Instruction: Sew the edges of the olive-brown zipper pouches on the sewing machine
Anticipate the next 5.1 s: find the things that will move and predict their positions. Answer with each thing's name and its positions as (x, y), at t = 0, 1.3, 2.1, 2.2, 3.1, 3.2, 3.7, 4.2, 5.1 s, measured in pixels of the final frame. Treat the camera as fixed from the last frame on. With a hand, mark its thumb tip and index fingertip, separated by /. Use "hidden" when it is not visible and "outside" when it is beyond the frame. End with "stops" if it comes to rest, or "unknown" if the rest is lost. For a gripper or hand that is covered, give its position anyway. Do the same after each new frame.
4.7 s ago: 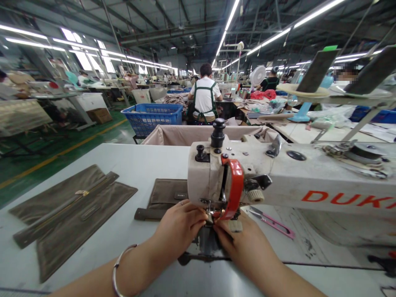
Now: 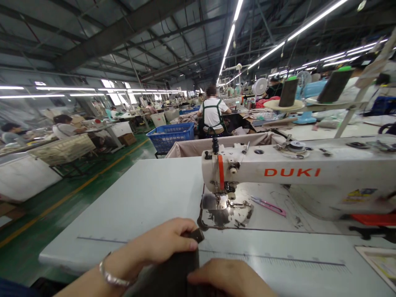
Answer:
olive-brown zipper pouch with gold pull: (170, 272) (190, 213) (191, 213) (190, 213) (193, 212) (193, 212) (193, 211) (192, 209) (193, 202)
left hand: (200, 247)/(197, 247) (213, 213)/(225, 208) (214, 213)/(224, 207) (214, 213)/(224, 207) (213, 212)/(223, 206) (213, 212)/(223, 206) (219, 234)/(224, 218) (210, 214)/(221, 207) (215, 216)/(226, 210)

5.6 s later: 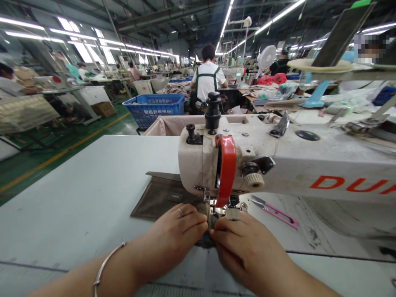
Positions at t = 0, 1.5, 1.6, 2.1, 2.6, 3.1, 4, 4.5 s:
olive-brown zipper pouch with gold pull: (171, 203) (171, 202) (170, 201) (168, 204) (168, 202) (171, 194) stops
left hand: (200, 232)/(211, 231) (203, 223)/(210, 218) (202, 220)/(210, 220) (202, 224)/(211, 226) (204, 228)/(213, 225) (203, 218)/(210, 219) (201, 219)/(211, 224) (201, 220)/(209, 224)
right hand: (219, 241)/(208, 240) (213, 226)/(207, 224) (213, 225)/(207, 223) (214, 226)/(203, 228) (217, 239)/(206, 236) (218, 234)/(205, 227) (221, 238)/(207, 228) (222, 234)/(206, 220)

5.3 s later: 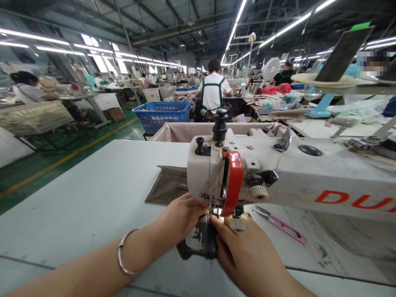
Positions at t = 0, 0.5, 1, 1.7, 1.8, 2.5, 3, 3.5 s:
olive-brown zipper pouch with gold pull: (178, 189) (176, 191) (163, 240) (173, 260) (174, 260) (182, 258) (179, 248) (188, 247)
left hand: (203, 211)/(211, 216) (199, 210)/(209, 214) (187, 216)/(198, 217) (193, 233)/(209, 233) (194, 232)/(210, 234) (199, 236)/(210, 232) (160, 213)/(159, 202) (175, 224)/(190, 223)
right hand: (221, 235)/(210, 221) (222, 237)/(210, 221) (220, 241)/(207, 224) (220, 247)/(211, 229) (220, 250)/(210, 232) (212, 253)/(209, 247) (220, 250)/(207, 241) (219, 242)/(205, 234)

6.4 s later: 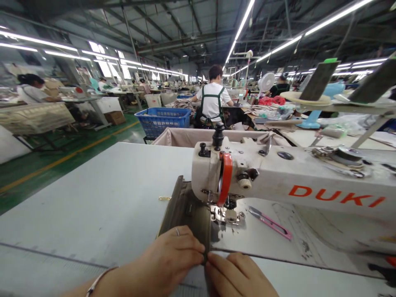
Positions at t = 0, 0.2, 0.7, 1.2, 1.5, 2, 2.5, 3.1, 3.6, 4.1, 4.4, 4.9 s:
olive-brown zipper pouch with gold pull: (187, 227) (187, 219) (187, 195) (186, 184) (187, 184) (174, 201) (169, 238) (170, 242) (171, 236) (174, 208) (175, 203) (174, 206)
left hand: (195, 260)/(213, 266) (196, 247)/(211, 252) (199, 222)/(211, 226) (202, 207)/(208, 213) (202, 208)/(208, 213) (197, 234)/(200, 225) (206, 275)/(209, 257) (201, 275)/(205, 261) (209, 273)/(211, 257) (204, 240)/(213, 227) (200, 230)/(208, 222) (209, 231)/(213, 231)
right hand: (218, 268)/(207, 262) (218, 265)/(205, 253) (221, 242)/(208, 229) (220, 232)/(209, 222) (218, 230)/(208, 221) (219, 236)/(207, 230) (221, 243)/(208, 240) (223, 248)/(208, 248) (225, 246)/(206, 241) (225, 241)/(207, 222) (230, 226)/(221, 224) (219, 235)/(212, 235)

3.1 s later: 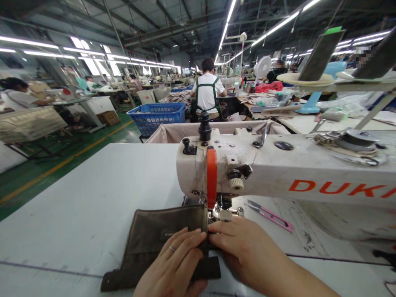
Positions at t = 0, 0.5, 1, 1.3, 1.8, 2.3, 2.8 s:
olive-brown zipper pouch with gold pull: (166, 245) (167, 238) (170, 208) (170, 203) (168, 207) (169, 202) (169, 198)
left hand: (200, 275)/(204, 261) (207, 274)/(210, 256) (202, 239)/(211, 225) (198, 229)/(205, 220) (206, 231)/(210, 229) (206, 217)/(208, 221) (203, 214)/(206, 215)
right hand: (222, 246)/(207, 247) (224, 244)/(204, 239) (223, 238)/(204, 220) (228, 223)/(219, 222) (217, 233)/(210, 233) (216, 224)/(211, 228) (217, 217)/(209, 219)

